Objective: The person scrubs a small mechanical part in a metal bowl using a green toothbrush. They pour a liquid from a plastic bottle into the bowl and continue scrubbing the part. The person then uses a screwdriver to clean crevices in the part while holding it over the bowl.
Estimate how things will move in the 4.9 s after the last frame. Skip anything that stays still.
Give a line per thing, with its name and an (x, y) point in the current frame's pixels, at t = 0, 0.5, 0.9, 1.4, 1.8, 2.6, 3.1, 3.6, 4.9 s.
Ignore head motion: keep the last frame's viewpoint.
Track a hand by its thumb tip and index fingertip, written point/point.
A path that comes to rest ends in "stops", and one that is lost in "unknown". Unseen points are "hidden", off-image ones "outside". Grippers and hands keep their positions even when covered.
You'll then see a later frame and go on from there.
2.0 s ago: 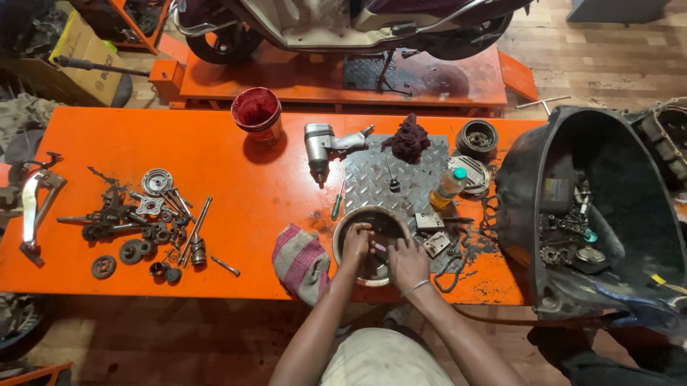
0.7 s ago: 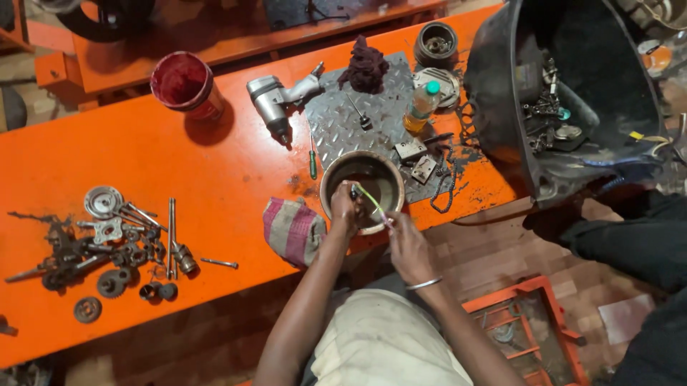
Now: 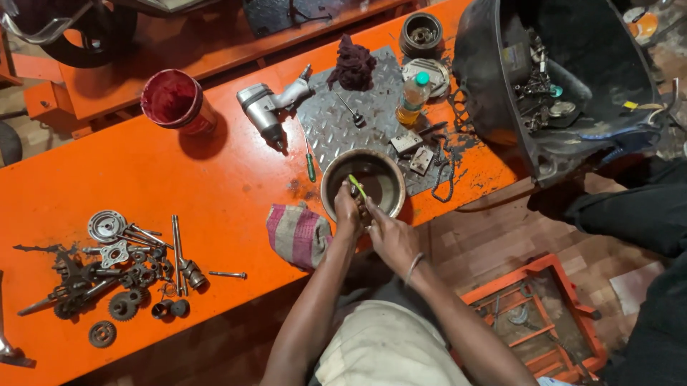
green and pink toothbrush: (365, 197) (371, 209) (385, 194) (370, 191) (371, 199) (400, 204) (399, 207) (404, 199) (378, 196)
small metal part: (354, 192) (357, 196) (364, 191) (363, 188) (361, 192) (373, 185) (373, 190) (368, 183) (365, 184)
left hand: (341, 182)/(358, 188) (344, 182)/(353, 193) (358, 177)/(360, 188) (355, 177)/(364, 182) (355, 173)/(365, 180) (377, 185)/(380, 185) (377, 193)/(382, 187) (372, 180)/(367, 180) (360, 181)/(368, 180)
right hand: (373, 228)/(369, 202) (378, 241)/(374, 209) (393, 214)/(387, 195) (378, 225)/(376, 196) (382, 226)/(374, 201) (411, 216)/(397, 203) (413, 216)/(406, 194) (411, 215)/(403, 196) (385, 226)/(384, 199)

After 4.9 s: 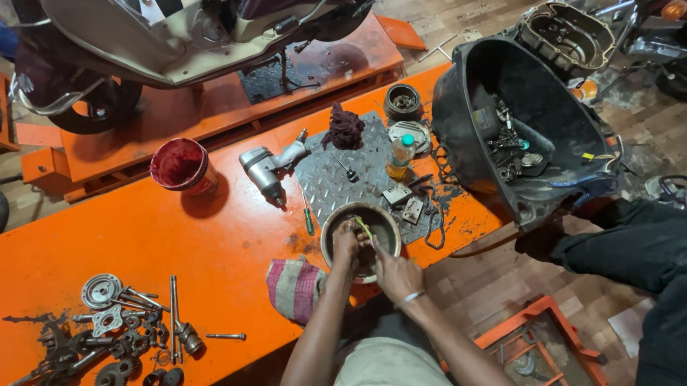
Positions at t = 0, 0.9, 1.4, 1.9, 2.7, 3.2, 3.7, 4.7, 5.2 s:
left hand: (351, 223)/(359, 222) (347, 220)/(350, 218) (339, 218)/(344, 225) (340, 216)/(356, 226) (342, 218)/(355, 223) (342, 217)/(351, 223) (342, 216)/(351, 232) (345, 213)/(349, 217) (347, 226)/(344, 222)
right hand: (379, 265)/(376, 238) (377, 259)/(371, 233) (378, 249)/(373, 242) (373, 259)/(367, 234) (379, 257)/(373, 232) (385, 254)/(380, 233) (374, 259)/(372, 232) (376, 272)/(368, 246) (378, 260)/(375, 247)

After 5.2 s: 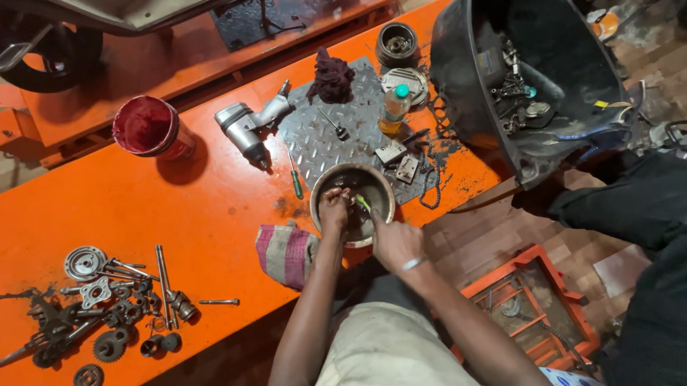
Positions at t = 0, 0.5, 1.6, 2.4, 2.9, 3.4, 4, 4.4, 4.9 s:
green and pink toothbrush: (369, 210) (379, 208) (369, 199) (382, 198) (374, 197) (365, 208) (346, 204) (358, 195) (355, 203)
black carburetor slide with needle: (341, 132) (341, 132) (351, 176) (362, 193) (361, 192) (338, 199) stops
left hand: (345, 193)/(342, 189) (350, 196)/(348, 188) (358, 182)/(354, 169) (373, 195)/(365, 189) (374, 193)/(365, 187) (325, 185)/(337, 189) (327, 187)/(347, 184) (324, 189)/(334, 182) (323, 187)/(342, 190)
right hand: (378, 229)/(375, 216) (389, 227)/(382, 207) (382, 211)/(374, 198) (401, 230)/(391, 200) (393, 227)/(381, 197) (377, 218)/(368, 207) (357, 239)/(353, 206) (370, 218)/(361, 194) (372, 236)/(360, 207)

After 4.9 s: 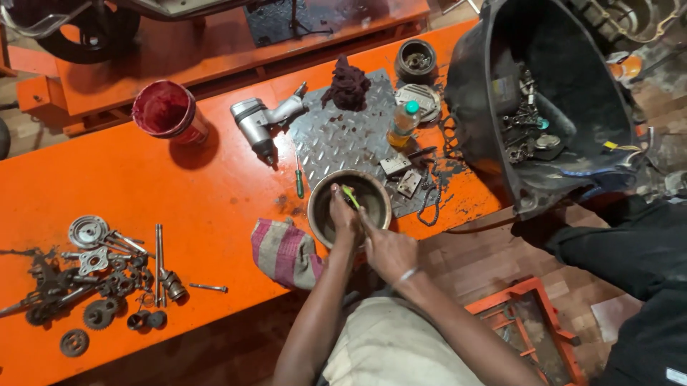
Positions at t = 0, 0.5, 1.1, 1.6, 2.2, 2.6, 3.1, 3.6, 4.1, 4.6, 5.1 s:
green and pink toothbrush: (357, 206) (360, 209) (359, 205) (365, 212) (377, 211) (352, 218) (360, 200) (352, 213) (369, 214) (367, 204) (366, 210)
left hand: (329, 186)/(348, 191) (334, 184)/(353, 190) (338, 185)/(353, 192) (327, 186)/(344, 188) (334, 189)/(343, 186) (333, 194)/(337, 190) (329, 189)/(335, 189) (326, 192)/(333, 190) (327, 192)/(326, 191) (343, 201)/(332, 196) (330, 195)/(322, 195)
right hand: (370, 239)/(362, 210) (368, 238)/(363, 214) (373, 231)/(365, 207) (375, 226)/(367, 206) (382, 231)/(380, 209) (363, 241)/(358, 213) (369, 226)/(365, 199) (361, 241)/(356, 213) (378, 242)/(374, 213) (380, 227)/(371, 205) (374, 230)/(368, 207)

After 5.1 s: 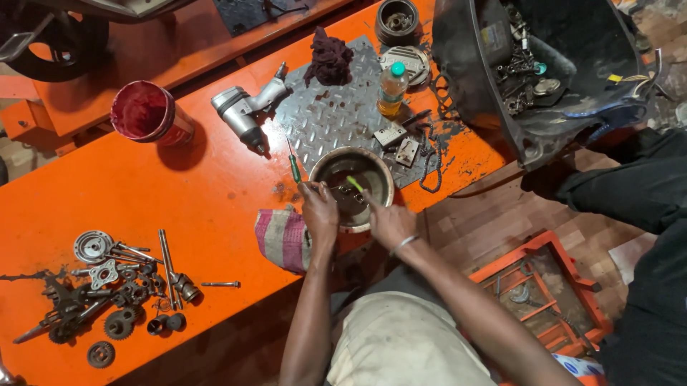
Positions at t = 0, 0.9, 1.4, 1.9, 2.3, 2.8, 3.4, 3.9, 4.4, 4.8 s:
green and pink toothbrush: (363, 192) (362, 192) (362, 198) (371, 194) (369, 190) (373, 188) (390, 180) (378, 189) (378, 189) hidden
plastic bottle with green cap: (392, 90) (392, 90) (392, 90) (392, 90) (392, 90) (392, 90) (392, 90) (388, 92) (393, 36) (423, 168)
left hand: (323, 182)/(314, 183) (325, 180)/(314, 180) (350, 185)/(342, 174) (336, 174)/(333, 178) (349, 186)/(342, 178) (355, 181)/(341, 174) (356, 180)/(349, 165) (345, 181)/(343, 177) (334, 175)/(337, 165) (354, 164)/(349, 161)
right hand: (372, 212)/(364, 188) (376, 204)/(366, 191) (378, 218)/(367, 193) (382, 205)/(374, 190) (380, 212)/(372, 189) (386, 197)/(378, 185) (411, 195)/(395, 180) (367, 110)/(353, 89) (390, 84)/(400, 55) (394, 191)/(402, 151)

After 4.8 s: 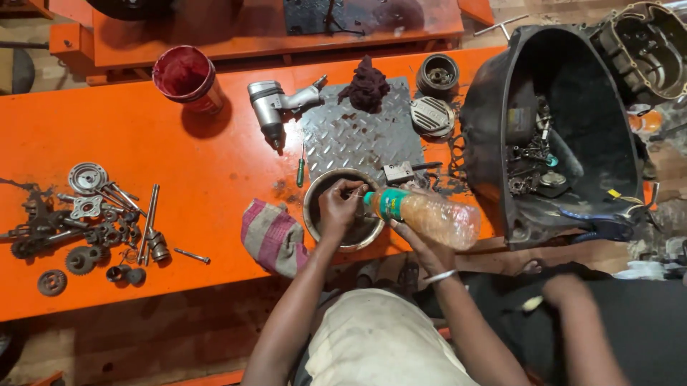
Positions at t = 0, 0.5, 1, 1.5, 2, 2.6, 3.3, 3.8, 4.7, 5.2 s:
plastic bottle with green cap: (425, 216) (439, 232) (436, 240) (419, 252) (434, 248) (426, 243) (440, 248) (442, 244) (445, 243) (434, 229)
black carburetor slide with needle: (350, 194) (354, 196) (349, 202) (348, 199) (357, 201) (359, 202) (364, 198) (360, 193) (363, 169) (374, 180)
left hand: (363, 188)/(360, 184) (361, 192)/(360, 187) (356, 193)/(349, 193) (362, 196)/(348, 195) (364, 200)/(348, 185) (362, 199)/(356, 185) (372, 196)/(367, 196) (367, 193)/(357, 180) (357, 196)/(358, 182) (361, 199)/(364, 202)
right hand: (392, 226)/(412, 193) (388, 245)/(408, 213) (388, 255)/(406, 223) (387, 254)/(406, 219) (396, 248)/(418, 217) (406, 245)/(411, 222) (402, 245)/(427, 216) (400, 246)/(423, 215) (411, 254)/(429, 219) (400, 238)/(417, 204)

